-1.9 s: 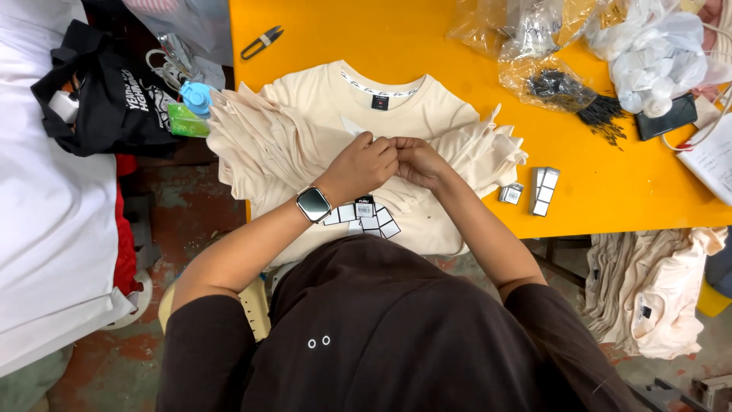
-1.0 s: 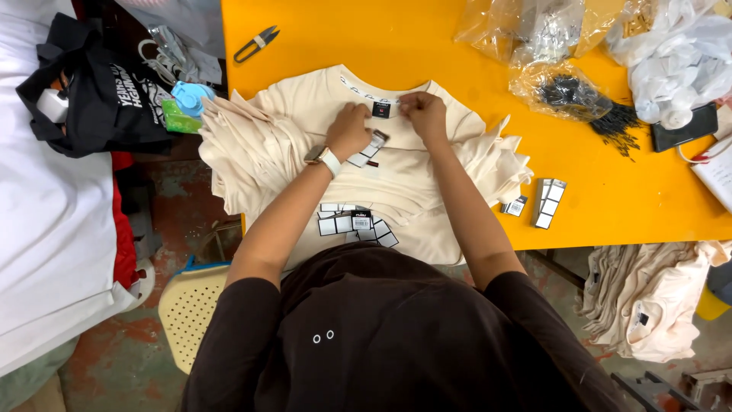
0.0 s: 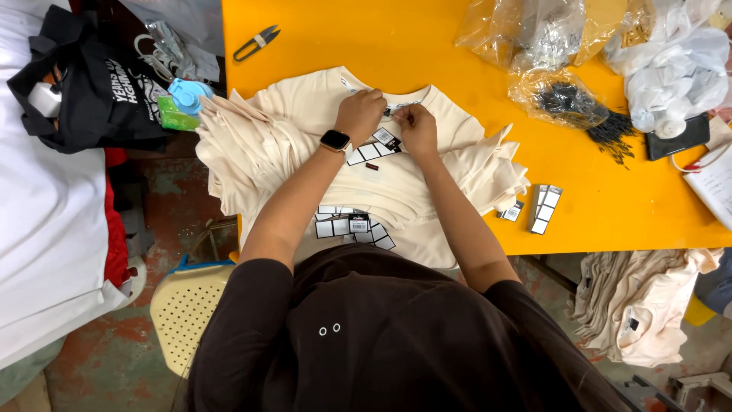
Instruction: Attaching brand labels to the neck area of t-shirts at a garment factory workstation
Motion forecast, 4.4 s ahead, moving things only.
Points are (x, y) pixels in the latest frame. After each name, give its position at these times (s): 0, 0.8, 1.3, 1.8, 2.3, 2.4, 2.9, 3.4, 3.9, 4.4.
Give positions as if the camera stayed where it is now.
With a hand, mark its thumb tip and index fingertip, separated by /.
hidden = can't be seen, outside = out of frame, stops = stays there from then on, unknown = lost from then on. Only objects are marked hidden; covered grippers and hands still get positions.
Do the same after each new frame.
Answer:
cream t-shirt: (387, 128) (385, 126) (382, 126) (364, 124) (359, 116) (365, 119) (357, 120) (361, 118) (371, 134) (371, 134)
black and white hang tag: (372, 149) (373, 147) (377, 144) (366, 135) stops
left hand: (380, 110)/(381, 112) (381, 114)/(381, 112) (380, 119)/(380, 113) (408, 164)/(408, 168) (382, 128)/(383, 123) (374, 116)/(371, 110) (410, 143)/(417, 145) (406, 140)/(403, 149) (368, 113)/(365, 110) (367, 113)/(364, 110)
right hand: (396, 115)/(397, 115) (390, 113)/(390, 113) (392, 126)/(401, 106) (386, 110)/(385, 98) (365, 95)/(365, 92) (367, 97)/(365, 94) (377, 99)/(377, 97) (382, 96)/(382, 95) (375, 104)/(377, 106) (373, 103)/(374, 107)

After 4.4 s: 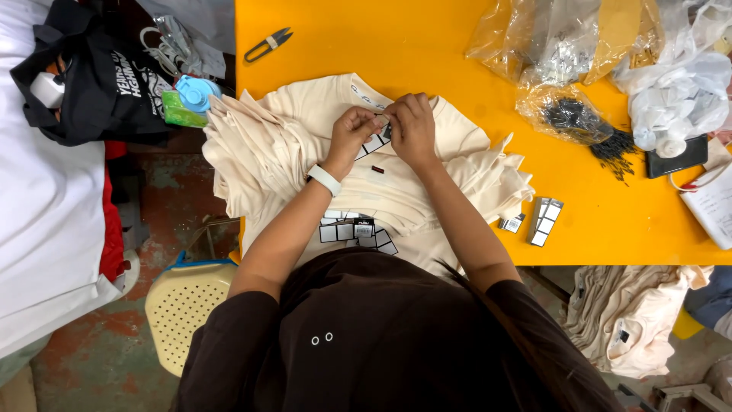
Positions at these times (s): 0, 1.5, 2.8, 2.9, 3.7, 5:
cream t-shirt: (380, 140) (379, 188) stops
black and white hang tag: (375, 141) (374, 226) stops
black and white hang tag: hidden (549, 224) (549, 224) (549, 225) (563, 247) (536, 286)
black tag string: hidden hidden hidden hidden (620, 182) (558, 263)
left hand: (378, 120)/(375, 117) (324, 210)/(328, 189) (507, 215)/(499, 213) (504, 215)/(497, 213) (576, 223)/(581, 209) (539, 257)/(545, 248)
right hand: (386, 111)/(387, 115) (422, 233)/(419, 228) (557, 212)/(575, 198) (548, 212)/(560, 198) (617, 183)/(628, 180) (554, 258)/(569, 256)

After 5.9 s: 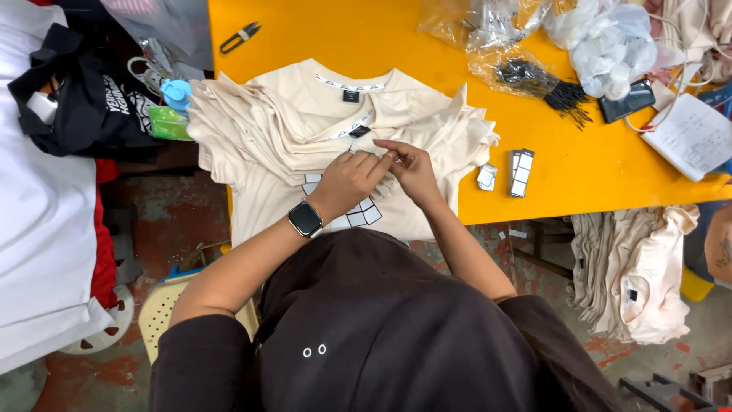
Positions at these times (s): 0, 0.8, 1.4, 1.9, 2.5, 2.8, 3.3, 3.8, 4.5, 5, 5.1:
cream t-shirt: (347, 110) (347, 110) (354, 119) (362, 115) (361, 111) (360, 109) (353, 108) (344, 106) stops
black and white hang tag: (364, 177) (363, 157) (339, 136) (346, 136) (349, 136) (349, 136) (346, 130) (346, 130) (331, 119) stops
black tag string: (387, 157) (365, 126) (353, 110) hidden hidden hidden (347, 106) (333, 102) stops
left hand: (381, 165)/(387, 158) (370, 135)/(367, 141) (344, 114)/(343, 107) (346, 107)/(348, 108) (354, 104)/(353, 106) (354, 106)/(352, 104) (336, 110)/(335, 104) (318, 116)/(319, 107) (323, 105)/(326, 105) stops
right hand: (383, 163)/(378, 142) (365, 146)/(356, 142) (366, 96)/(363, 93) (368, 106)/(366, 105) (372, 112)/(378, 92) (364, 113)/(370, 92) (362, 105)/(360, 93) (337, 96)/(338, 91) (332, 92)/(335, 95) (330, 95)/(333, 101) (329, 96)/(331, 102)

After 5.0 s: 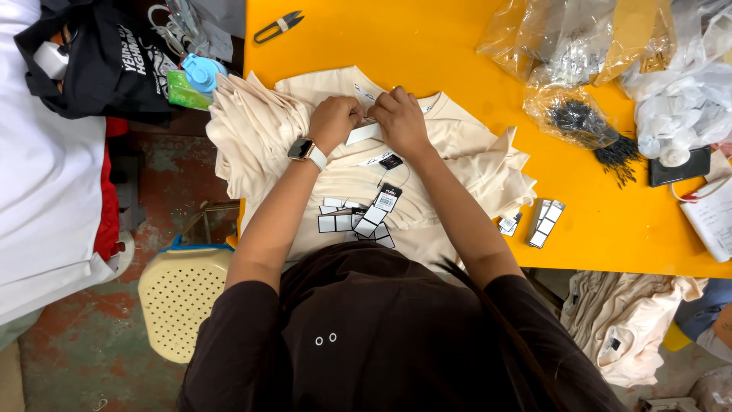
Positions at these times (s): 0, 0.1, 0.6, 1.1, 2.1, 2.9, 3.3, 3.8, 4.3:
cream t-shirt: (377, 126) (377, 126) (387, 131) (388, 179) (390, 165) (375, 151) stops
black and white hang tag: (364, 133) (363, 134) (412, 130) (404, 189) stops
black and white hang tag: (547, 223) (547, 223) (547, 223) (547, 223) (547, 223) (547, 223) (538, 221) (534, 234) (513, 235)
black tag string: (367, 116) (366, 115) (386, 118) hidden hidden hidden hidden hidden hidden
black tag string: hidden hidden hidden hidden hidden hidden hidden (616, 186) (640, 184)
left hand: (359, 117)/(361, 116) (360, 118)/(361, 117) (382, 124)/(377, 121) (373, 195)/(374, 190) (380, 183)/(379, 171) (500, 221)/(493, 217) (511, 221)/(507, 218) (554, 218)/(565, 194) (525, 224)/(536, 207)
right hand: (369, 111)/(370, 117) (368, 112)/(369, 117) (426, 109)/(439, 86) (428, 215)/(415, 209) (496, 234)/(518, 207) (511, 242)/(527, 218) (550, 211)/(562, 206) (612, 184)/(623, 182) (651, 185)/(653, 187)

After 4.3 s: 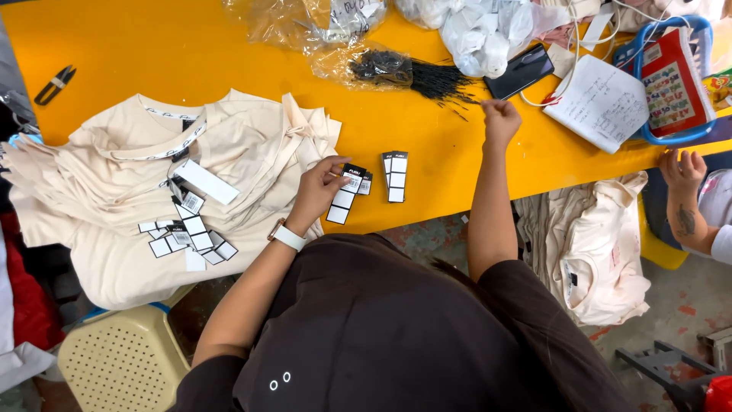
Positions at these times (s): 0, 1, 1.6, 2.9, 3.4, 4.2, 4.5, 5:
cream t-shirt: (166, 132) (166, 132) (166, 132) (212, 137) (219, 138) (214, 135) (219, 135) (221, 134)
black and white hang tag: (344, 195) (265, 200) (169, 211) (189, 151) hidden hidden hidden hidden
black tag string: (474, 103) (292, 176) (196, 199) hidden hidden hidden hidden hidden
left hand: (347, 179)/(348, 159) (267, 182)/(264, 160) (179, 206)/(177, 190) (190, 149)/(187, 137) (200, 130)/(201, 133) stops
right hand: (483, 100)/(485, 101) (288, 174)/(290, 168) (199, 195)/(202, 204) (222, 136)/(220, 132) (220, 136)/(215, 122) (209, 129)/(209, 119) (221, 133)/(222, 130) (224, 138)/(223, 123)

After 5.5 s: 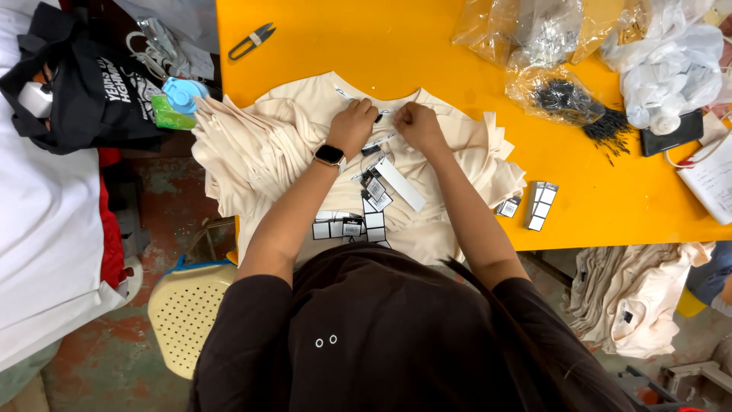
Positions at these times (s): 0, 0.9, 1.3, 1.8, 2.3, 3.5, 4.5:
right hand: (396, 122)/(398, 120) (394, 119)/(392, 108) (383, 125)/(387, 108) (382, 121)/(381, 110) (378, 120)/(377, 116) stops

